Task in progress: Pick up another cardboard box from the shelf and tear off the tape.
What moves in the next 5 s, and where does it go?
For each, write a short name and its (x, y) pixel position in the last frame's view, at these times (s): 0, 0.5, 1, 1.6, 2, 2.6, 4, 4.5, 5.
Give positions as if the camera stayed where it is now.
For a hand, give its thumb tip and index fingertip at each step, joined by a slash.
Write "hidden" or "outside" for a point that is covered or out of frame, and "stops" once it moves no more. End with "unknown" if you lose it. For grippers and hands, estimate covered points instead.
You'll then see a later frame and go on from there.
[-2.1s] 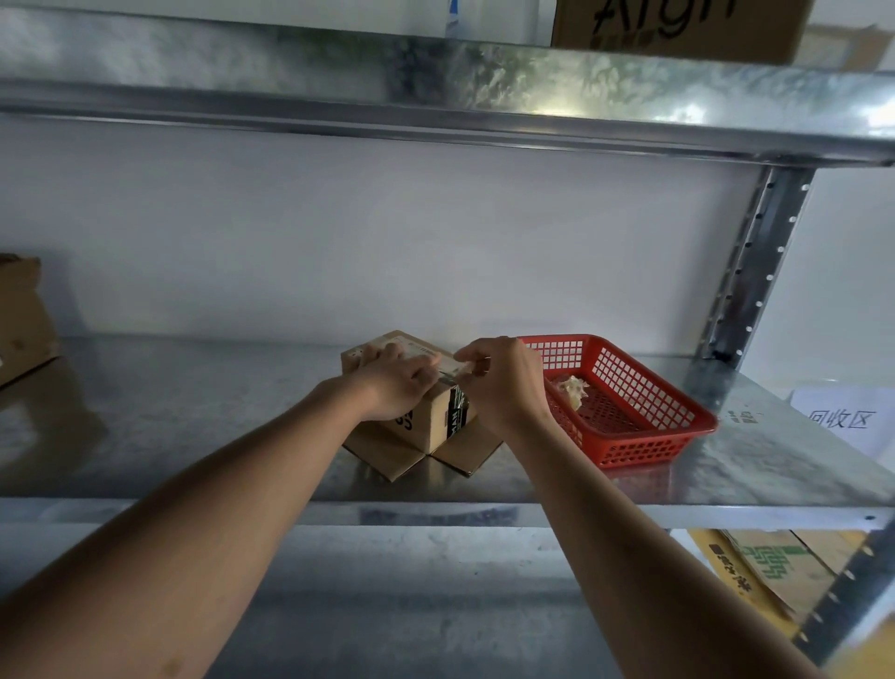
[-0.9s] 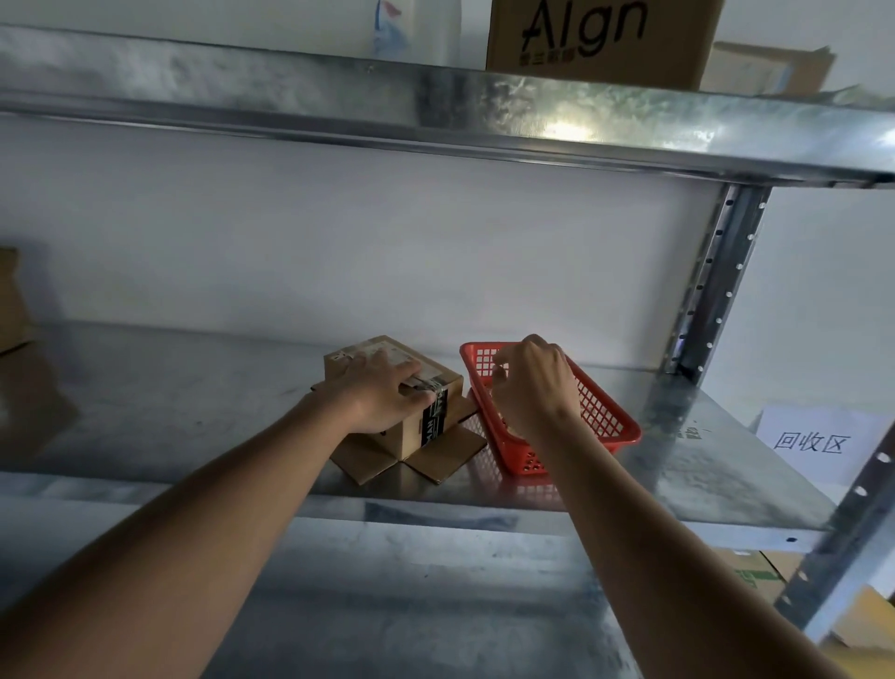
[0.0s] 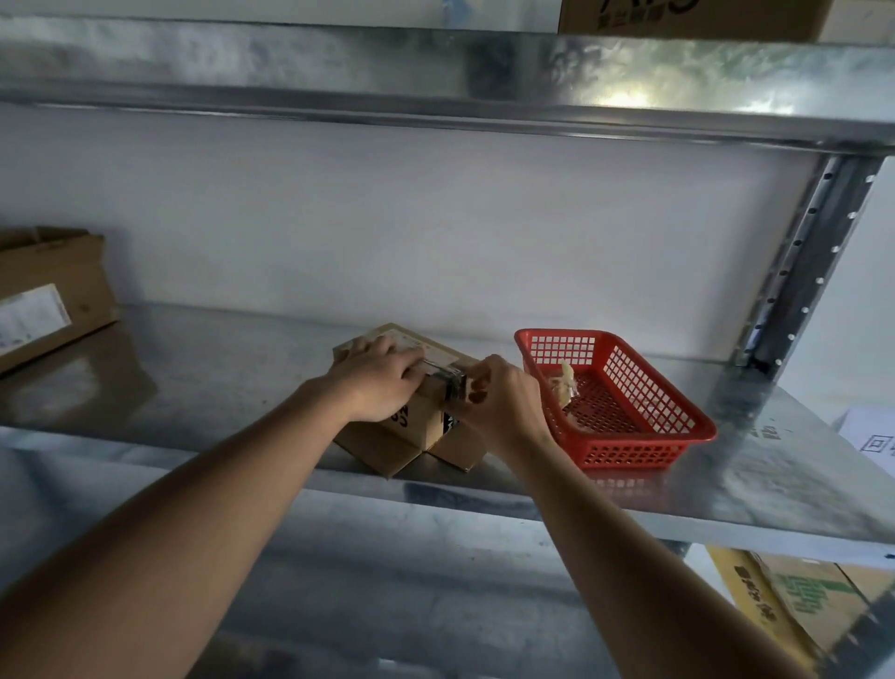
small COOLMAN cardboard box: (415, 399) (410, 397) (410, 397) (413, 397) (412, 398) (398, 399) (345, 397) stops
strip of clear packing tape: hidden hidden (444, 373) (440, 373) (441, 369) (410, 364) (353, 336) (366, 335) (358, 345)
left hand: (424, 364)/(424, 346) (425, 361)/(426, 342) (429, 367)/(424, 344) (426, 368)/(428, 351) (433, 376)/(426, 349) (408, 383)/(421, 354) (341, 372)/(351, 332) (340, 369)/(351, 334) (345, 371)/(359, 336)
right hand: (445, 405)/(467, 376) (463, 397)/(461, 390) (466, 383)/(464, 384) (451, 381)/(453, 370) (446, 368)/(454, 367) (422, 337)/(428, 342) (360, 329)/(366, 327) (376, 320)/(378, 326) (374, 331)/(356, 327)

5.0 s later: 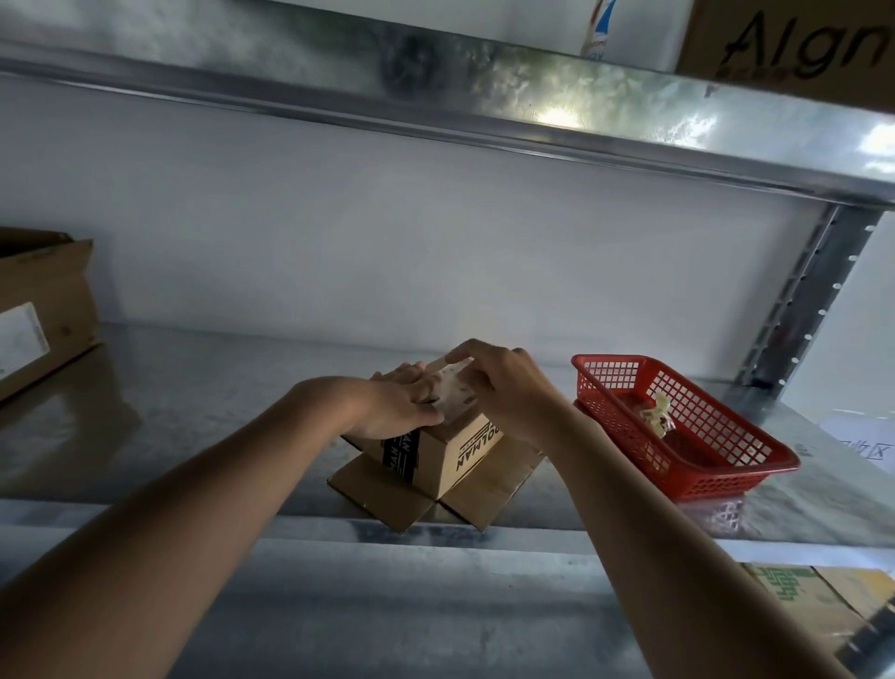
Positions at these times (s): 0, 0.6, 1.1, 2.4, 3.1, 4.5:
strip of clear packing tape: (453, 381) (447, 375) (447, 373) (472, 369) (440, 379) (449, 381)
left hand: (444, 411)/(439, 369) (444, 410)/(443, 369) (441, 412)/(438, 368) (442, 433)/(429, 383) (450, 423)/(427, 389) (446, 422)/(449, 377)
right hand: (472, 366)/(449, 361) (464, 364)/(446, 355) (454, 369)/(442, 355) (488, 366)/(483, 354) (455, 374)/(441, 357) (460, 376)/(440, 366)

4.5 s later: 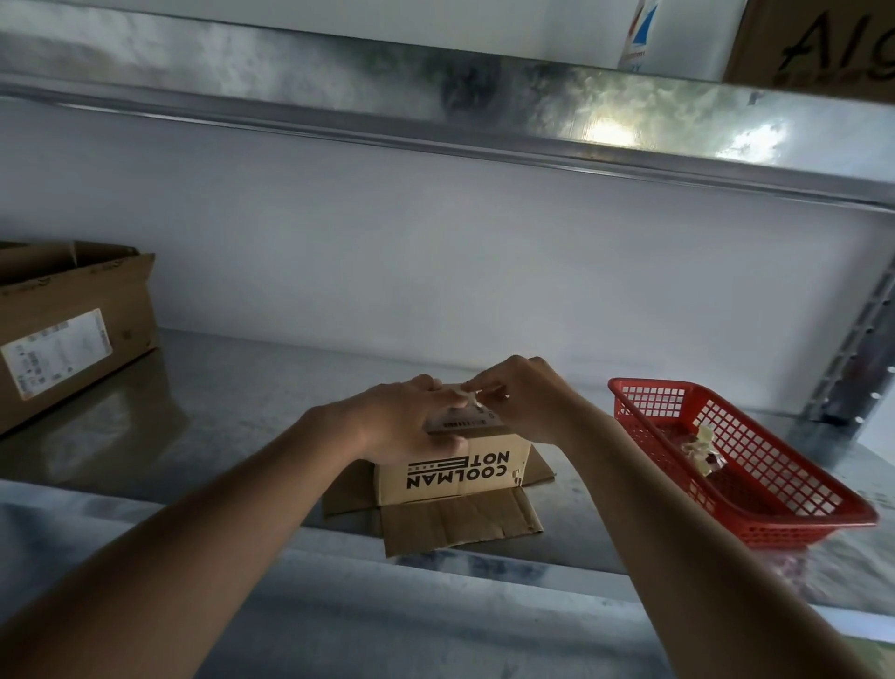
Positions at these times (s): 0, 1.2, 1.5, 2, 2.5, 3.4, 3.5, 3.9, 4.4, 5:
small COOLMAN cardboard box: (447, 462) (448, 460) (448, 459) (443, 457) (443, 452) (426, 434) stops
strip of clear packing tape: (473, 400) (474, 401) (480, 400) (532, 389) (499, 400) (493, 402) (487, 405) (491, 409) (492, 410) (488, 422)
left hand: (466, 443)/(473, 396) (467, 440)/(471, 410) (468, 440)/(472, 413) (469, 445)/(461, 399) (468, 442)/(460, 418) (462, 428)/(473, 384) (456, 429)/(470, 384) (486, 427)/(480, 383) stops
right hand: (484, 396)/(464, 384) (493, 402)/(474, 390) (488, 405)/(472, 375) (543, 388)/(537, 375) (514, 401)/(493, 400) (498, 397)/(493, 402) (494, 400)/(486, 404) (495, 404)/(493, 410) (487, 406)/(502, 407) (485, 420)/(496, 428)

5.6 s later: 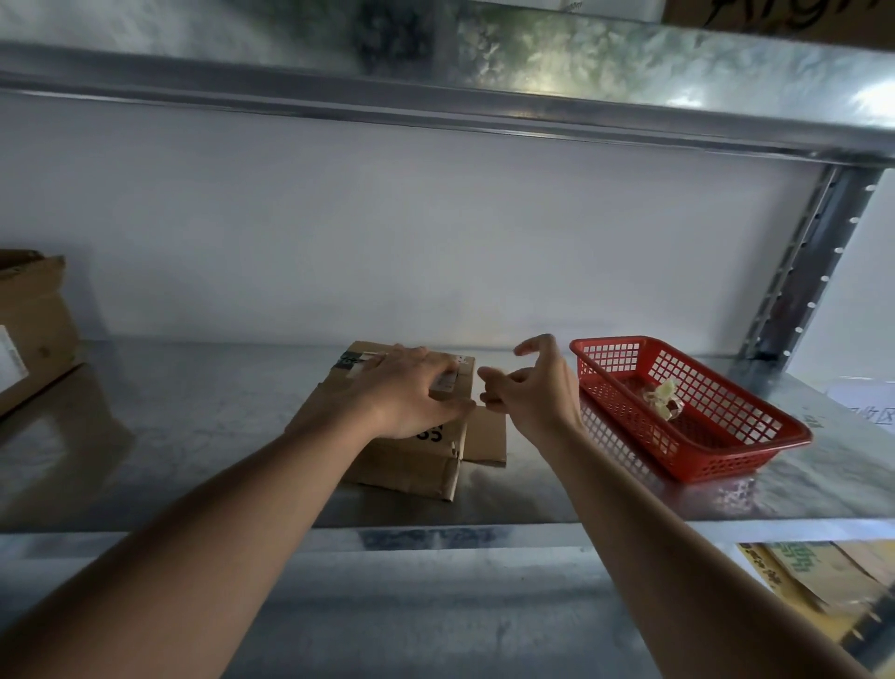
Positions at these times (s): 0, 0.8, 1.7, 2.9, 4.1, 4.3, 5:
small COOLMAN cardboard box: (401, 420) (526, 427) (543, 427) (510, 428) (465, 402) (464, 407) (453, 373)
strip of clear packing tape: (484, 386) (640, 357) (654, 373) hidden hidden hidden hidden
left hand: (478, 400)/(458, 362) (619, 404)/(568, 371) (634, 405)/(580, 365) (521, 425)/(476, 364) (427, 469)/(417, 335) (415, 445)/(442, 353) (376, 378)/(349, 303)
right hand: (482, 369)/(512, 359) (641, 353)/(634, 346) (665, 357)/(661, 367) (542, 412)/(558, 372) (485, 377)/(493, 312) (483, 374)/(478, 322) (560, 322)/(561, 309)

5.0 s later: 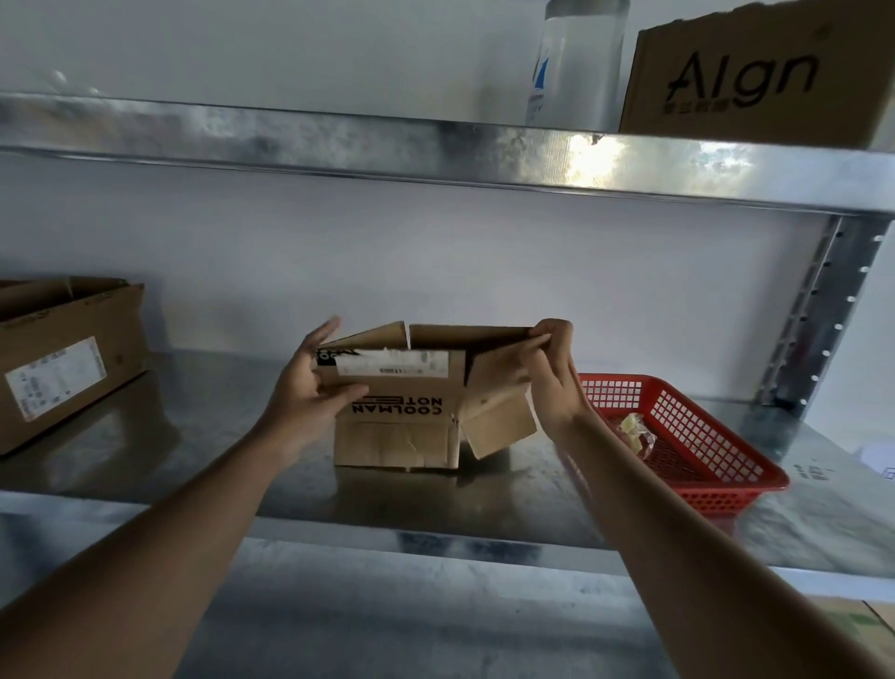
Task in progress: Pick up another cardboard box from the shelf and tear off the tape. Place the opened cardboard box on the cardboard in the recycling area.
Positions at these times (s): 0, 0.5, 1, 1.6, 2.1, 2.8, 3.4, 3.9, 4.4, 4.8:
small COOLMAN cardboard box: (431, 395) (423, 386) (420, 448) (427, 459) (423, 462) (439, 457) (597, 576) outside outside outside
left hand: (368, 396)/(350, 331) (355, 370)/(311, 330) (390, 434)/(375, 416) (414, 473)/(411, 436) (377, 468)/(361, 427) (397, 479)/(381, 415) (520, 582)/(479, 471) outside/(776, 647) outside outside
right hand: (524, 355)/(529, 344) (502, 377)/(526, 367) (482, 439)/(523, 424) (434, 461)/(441, 429) (460, 462)/(477, 429) (480, 475)/(545, 426) (706, 616)/(758, 546) outside outside outside

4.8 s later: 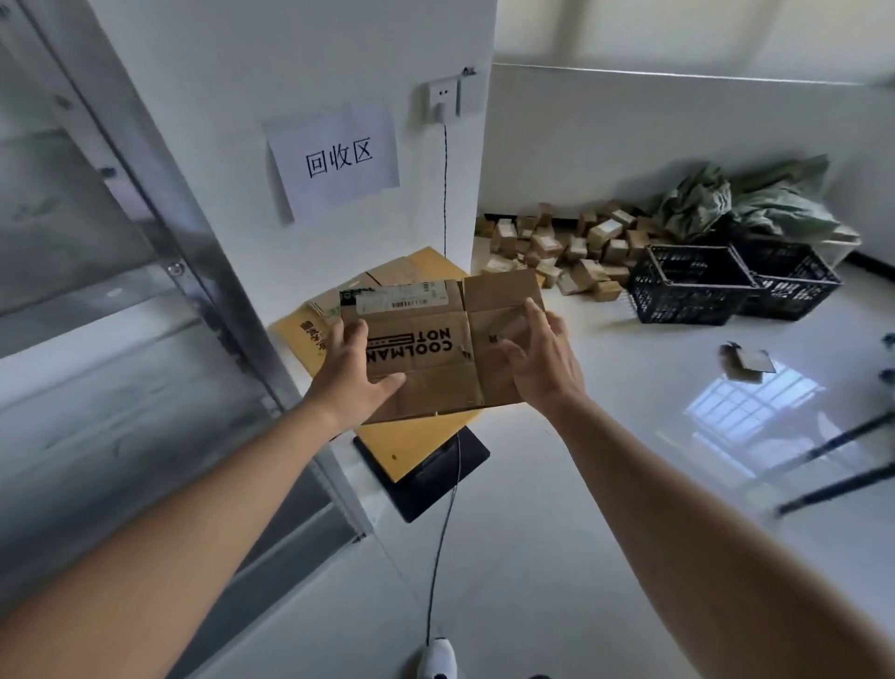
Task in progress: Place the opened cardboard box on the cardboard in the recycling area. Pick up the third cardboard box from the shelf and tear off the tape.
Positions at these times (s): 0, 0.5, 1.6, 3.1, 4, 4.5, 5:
small COOLMAN cardboard box: (441, 347) (445, 305) (384, 310) (384, 310) (360, 318) stops
left hand: (404, 372)/(357, 318) (428, 313)/(385, 281) (372, 312)/(342, 302) (377, 314)/(364, 295) (413, 246)/(388, 230) (448, 224)/(408, 201) (361, 269)/(289, 239)
right hand: (506, 337)/(532, 295) (495, 282)/(507, 251) (406, 290)/(408, 264) (401, 295)/(397, 281) (420, 228)/(407, 220) (461, 205)/(432, 190) (373, 243)/(323, 214)

